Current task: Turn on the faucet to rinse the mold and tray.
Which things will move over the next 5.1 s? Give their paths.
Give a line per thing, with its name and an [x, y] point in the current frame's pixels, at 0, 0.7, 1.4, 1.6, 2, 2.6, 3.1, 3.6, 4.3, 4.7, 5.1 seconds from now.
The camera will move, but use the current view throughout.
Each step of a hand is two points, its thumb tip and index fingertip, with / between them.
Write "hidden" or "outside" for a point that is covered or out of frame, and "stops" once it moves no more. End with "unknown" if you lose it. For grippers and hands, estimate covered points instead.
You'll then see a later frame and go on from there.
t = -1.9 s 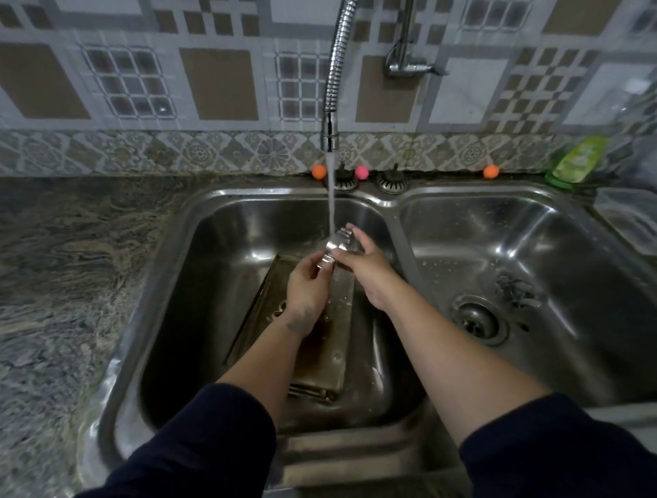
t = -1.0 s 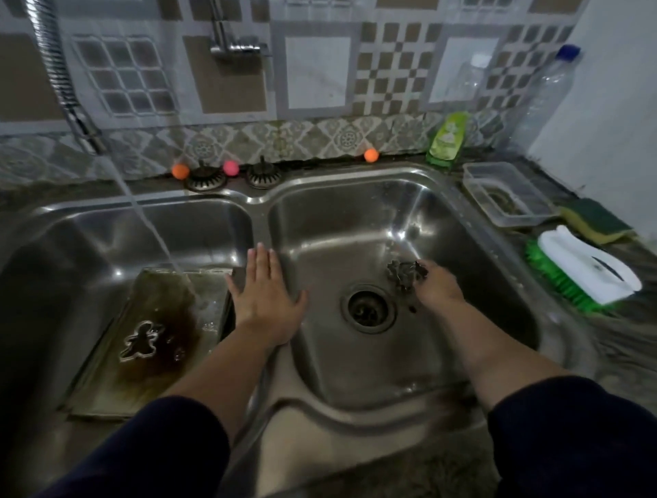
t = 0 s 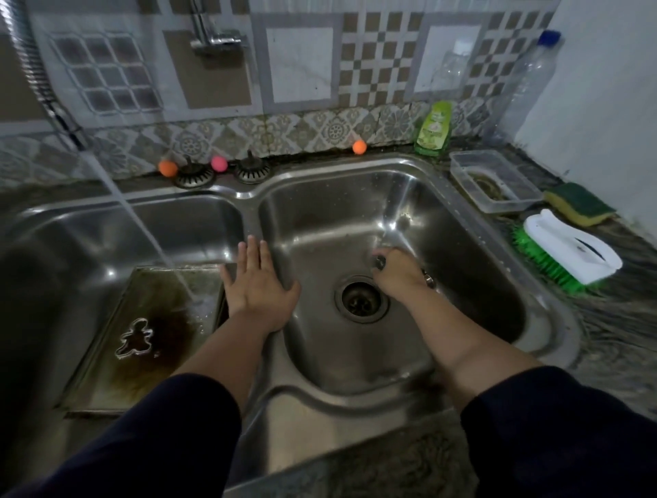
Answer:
metal cookie mold: [408, 273] [415, 285] [415, 285] [415, 285] [415, 285] [415, 285] [415, 285] [415, 285] [415, 285] hidden hidden
gingerbread man cookie mold: [134, 339] [134, 339] [178, 284] [182, 280] [168, 282] [182, 286] [160, 277] [163, 263] [261, 229] [378, 265] [400, 263]
left hand: [295, 274]/[259, 236] [150, 354]/[137, 312] [165, 300]/[176, 281] [169, 279]/[183, 272] [164, 278]/[167, 271] [172, 292]/[179, 277] [145, 277]/[144, 258] [157, 276]/[155, 252] [243, 260]/[239, 235] [292, 271]/[264, 233] [279, 268]/[261, 230]
right hand: [374, 266]/[366, 253] [166, 336]/[159, 315] [186, 281]/[192, 273] [193, 282]/[189, 273] [182, 289]/[167, 284] [187, 271]/[184, 265] [173, 268]/[171, 259] [176, 256]/[172, 251] [260, 224]/[254, 212] [374, 264]/[370, 258] [415, 270]/[405, 258]

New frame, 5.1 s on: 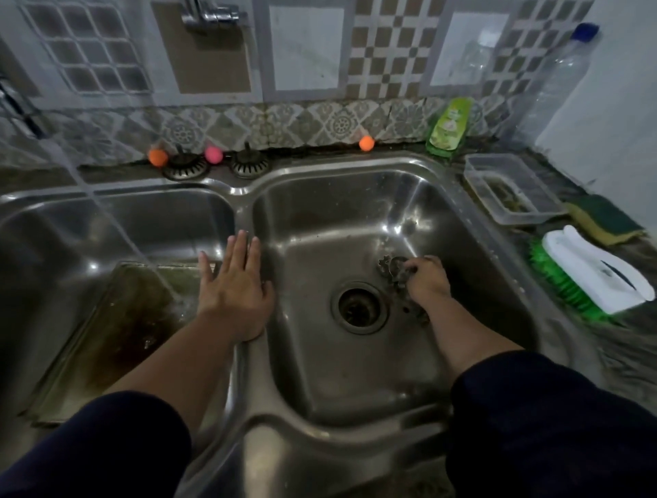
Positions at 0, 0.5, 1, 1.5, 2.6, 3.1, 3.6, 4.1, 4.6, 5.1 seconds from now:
stained metal baking tray: [125, 339] [125, 339] [125, 339] [120, 343] [78, 251] [62, 263] [52, 254] [29, 249] [90, 299] [155, 274]
left hand: [269, 274]/[250, 231] [272, 277]/[247, 232] [100, 330]/[117, 307] [74, 335]/[78, 319] [30, 239]/[41, 222] [103, 273]/[114, 234] [105, 208]/[112, 192] [93, 278]/[88, 236] [43, 270]/[75, 262] [132, 259]/[141, 237]
right hand: [417, 280]/[407, 266] [360, 270]/[348, 260] [153, 351]/[149, 323] [139, 360]/[150, 322] [127, 174]/[141, 213] [129, 206]/[103, 219] [131, 204]/[92, 215] [136, 172]/[95, 180] [187, 252]/[220, 216] [231, 247]/[231, 182]

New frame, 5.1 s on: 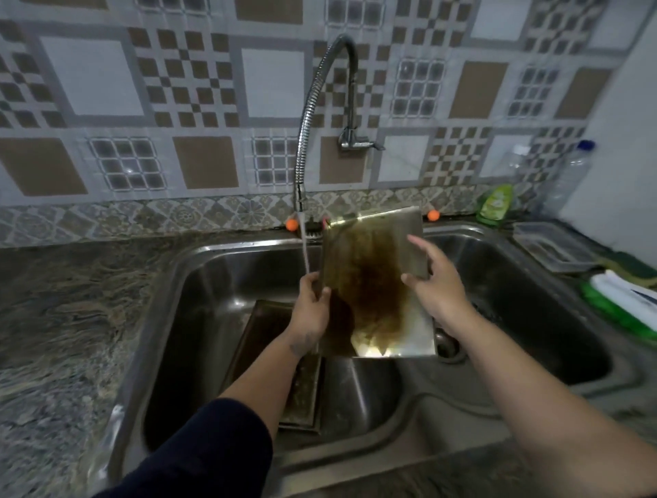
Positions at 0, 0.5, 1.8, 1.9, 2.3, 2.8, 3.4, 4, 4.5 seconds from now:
stained metal baking tray: [374, 284] [435, 285] [419, 331] stops
stained metal baking tray: [275, 361] [275, 361] [275, 361] [275, 361] [275, 361] [268, 340] [300, 282] [278, 295] [283, 263]
left hand: [326, 284]/[324, 271] [395, 312]/[377, 287] [392, 313]/[378, 289] [367, 314]/[357, 292] [249, 365]/[240, 342] [253, 345]/[249, 333] [301, 299]/[302, 267] [298, 242]/[293, 222] [306, 287]/[291, 264]
right hand: [402, 273]/[404, 234] [450, 262]/[429, 227] [399, 301]/[390, 283] [382, 301]/[370, 283] [317, 378]/[298, 352] [328, 374]/[315, 353] [316, 252]/[310, 259] [319, 256]/[308, 244] [311, 230]/[318, 218]

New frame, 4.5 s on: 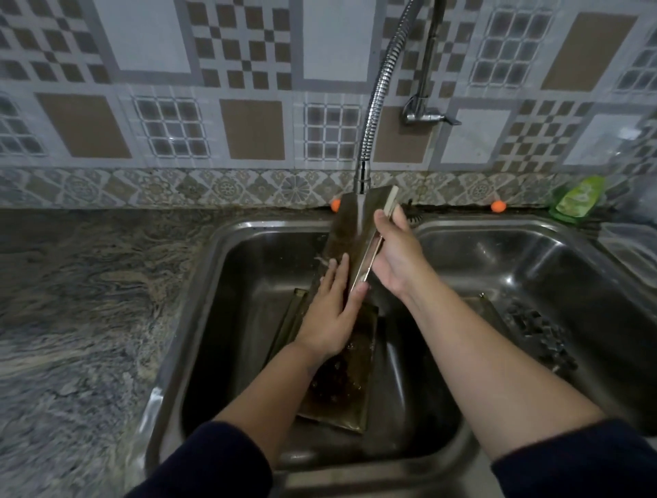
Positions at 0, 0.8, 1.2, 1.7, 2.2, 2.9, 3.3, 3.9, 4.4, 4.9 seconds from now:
stained metal baking tray: [349, 257] [339, 304] [359, 308] [404, 281] [538, 261] [501, 339] [490, 338] stops
stained metal baking tray: [331, 370] [331, 370] [331, 370] [331, 370] [331, 370] [331, 370] [331, 370] [331, 370] [318, 344] [332, 333]
left hand: [364, 281]/[344, 252] [293, 300]/[313, 296] [303, 302]/[323, 301] [347, 288]/[339, 279] [471, 309]/[448, 280] [474, 312]/[435, 274] [473, 310]/[434, 273] [308, 346]/[299, 309] [281, 359]/[283, 353] [314, 318]/[314, 299]
right hand: [372, 217]/[378, 203] [341, 308]/[343, 279] [338, 316]/[323, 294] [425, 269]/[419, 216] [552, 242]/[519, 191] [508, 331]/[515, 306] [493, 338]/[500, 309] [370, 338]/[358, 313] [352, 385]/[336, 358] [341, 304]/[340, 298]

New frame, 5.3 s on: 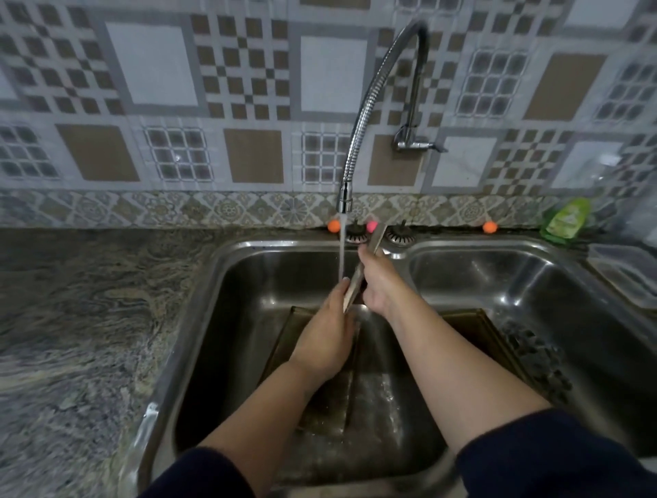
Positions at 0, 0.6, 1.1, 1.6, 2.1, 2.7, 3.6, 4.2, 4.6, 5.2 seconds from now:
stained metal baking tray: [359, 282] [352, 306] [309, 322] [331, 267] [313, 312] [340, 309] [518, 269] [492, 358] stops
left hand: [357, 307]/[350, 275] [327, 279]/[316, 267] [307, 279]/[297, 257] [343, 300]/[336, 271] [279, 312]/[277, 290] [287, 300]/[282, 279] [445, 326]/[426, 300] [458, 342]/[426, 301] [454, 339]/[427, 300] [372, 353]/[358, 329]
right hand: [358, 244]/[351, 245] [372, 258]/[356, 251] [326, 270]/[318, 261] [346, 237]/[324, 244] [314, 320]/[312, 292] [353, 308]/[357, 275] [535, 264]/[520, 210] [514, 358]/[506, 322] [503, 371]/[496, 341] [396, 336]/[381, 306]

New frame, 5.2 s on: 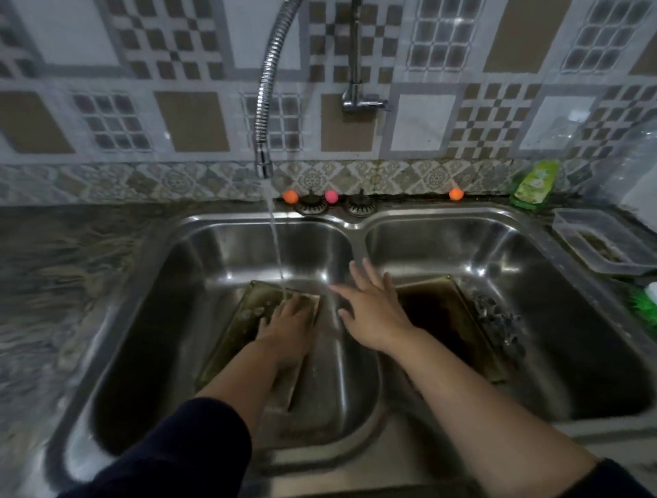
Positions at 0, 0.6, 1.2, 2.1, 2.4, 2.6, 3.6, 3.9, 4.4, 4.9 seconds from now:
stained metal baking tray: [262, 344] [262, 344] [262, 347] [285, 253] [270, 291] [283, 272] [239, 257] [244, 276] [270, 271] [324, 258]
left hand: [319, 324]/[310, 300] [238, 347]/[243, 333] [237, 344]/[244, 323] [282, 276]/[284, 244] [279, 232]/[281, 216] [273, 246]/[267, 233] [208, 256]/[218, 240] [208, 277]/[222, 260] [218, 263]/[216, 240] [304, 280]/[292, 255]
right hand: [338, 306]/[326, 276] [302, 381]/[284, 345] [302, 387]/[286, 341] [292, 217]/[285, 223] [297, 236]/[280, 232] [314, 224]/[298, 221] [232, 303]/[226, 270] [261, 280]/[261, 252] [305, 259]/[317, 230] [350, 243]/[353, 194]

